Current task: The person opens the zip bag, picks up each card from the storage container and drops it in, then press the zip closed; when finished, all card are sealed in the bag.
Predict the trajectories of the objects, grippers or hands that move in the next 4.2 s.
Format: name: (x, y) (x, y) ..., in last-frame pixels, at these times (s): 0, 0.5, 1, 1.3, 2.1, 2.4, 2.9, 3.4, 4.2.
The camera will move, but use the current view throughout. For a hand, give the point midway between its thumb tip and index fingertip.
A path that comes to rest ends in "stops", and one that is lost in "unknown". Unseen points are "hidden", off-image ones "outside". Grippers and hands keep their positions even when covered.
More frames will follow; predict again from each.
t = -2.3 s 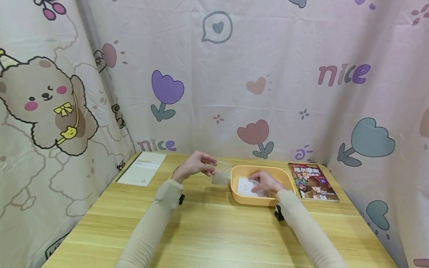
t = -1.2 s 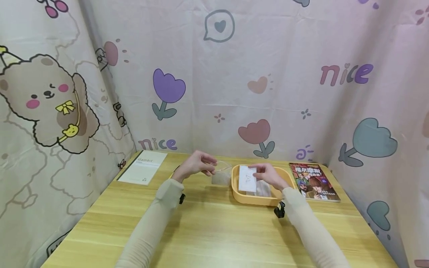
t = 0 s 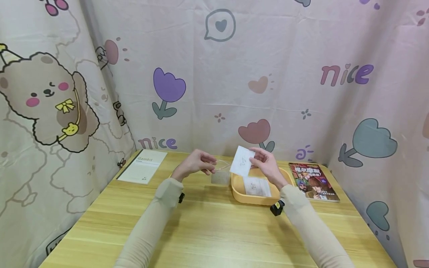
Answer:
white paper card: (242, 162) (240, 156) (235, 149) (231, 149) (225, 163) (224, 168) (222, 170) (220, 172) (221, 174)
right hand: (246, 155) (244, 151) (242, 146) (237, 146) (226, 155) (227, 160) (225, 164) (224, 163) (234, 165)

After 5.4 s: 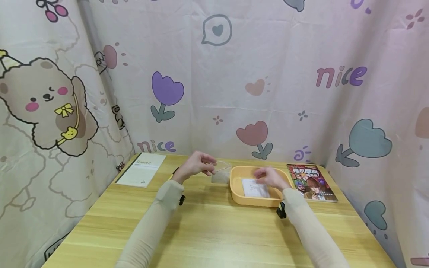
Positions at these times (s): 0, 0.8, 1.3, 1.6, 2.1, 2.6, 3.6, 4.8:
white paper card: (255, 188) (255, 188) (254, 186) (253, 185) (251, 181) (247, 176) (239, 158) (225, 159)
right hand: (252, 180) (253, 187) (253, 186) (254, 183) (252, 176) (249, 169) (244, 152) (229, 152)

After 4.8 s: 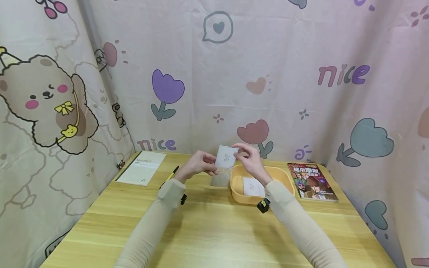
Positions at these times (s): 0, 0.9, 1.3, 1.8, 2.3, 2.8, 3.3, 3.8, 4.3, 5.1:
white paper card: (226, 158) (222, 170) (222, 173) (221, 176) stops
right hand: (229, 151) (224, 162) (225, 165) (227, 164) (236, 168) (246, 176) (253, 181) (253, 185) (252, 188) (252, 180)

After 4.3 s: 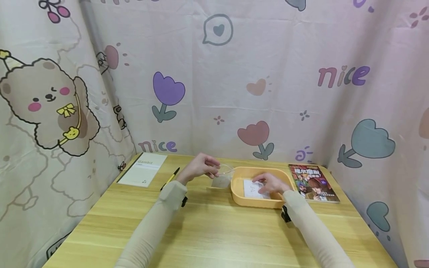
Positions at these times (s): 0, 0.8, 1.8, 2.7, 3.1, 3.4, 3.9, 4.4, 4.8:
white paper card: (256, 189) (251, 185) (249, 169) (235, 153) (228, 156) (225, 161) (223, 167) (221, 174) (221, 177)
right hand: (253, 189) (253, 181) (253, 163) (242, 151) (235, 153) (231, 156) (227, 160) (226, 166) (230, 166)

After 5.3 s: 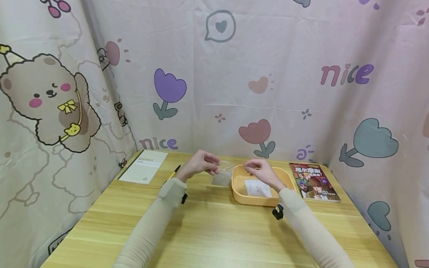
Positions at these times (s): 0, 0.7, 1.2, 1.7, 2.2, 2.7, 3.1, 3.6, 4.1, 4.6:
white paper card: (258, 188) (258, 188) (258, 188) (258, 188) (258, 188) (258, 187) (258, 186) (255, 181) (250, 169) (242, 158)
right hand: (241, 169) (254, 180) (259, 187) (259, 189) (258, 189) (259, 188) (258, 183) (256, 175) (253, 163) (248, 153)

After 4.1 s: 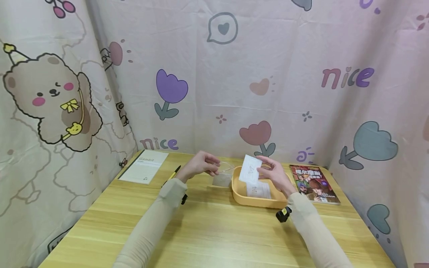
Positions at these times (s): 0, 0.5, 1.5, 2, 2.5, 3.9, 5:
white paper card: (251, 170) (243, 159) (230, 156) (227, 162) (225, 169) (222, 177) (222, 179)
right hand: (253, 164) (249, 154) (235, 152) (231, 156) (228, 162) (243, 172) (255, 183)

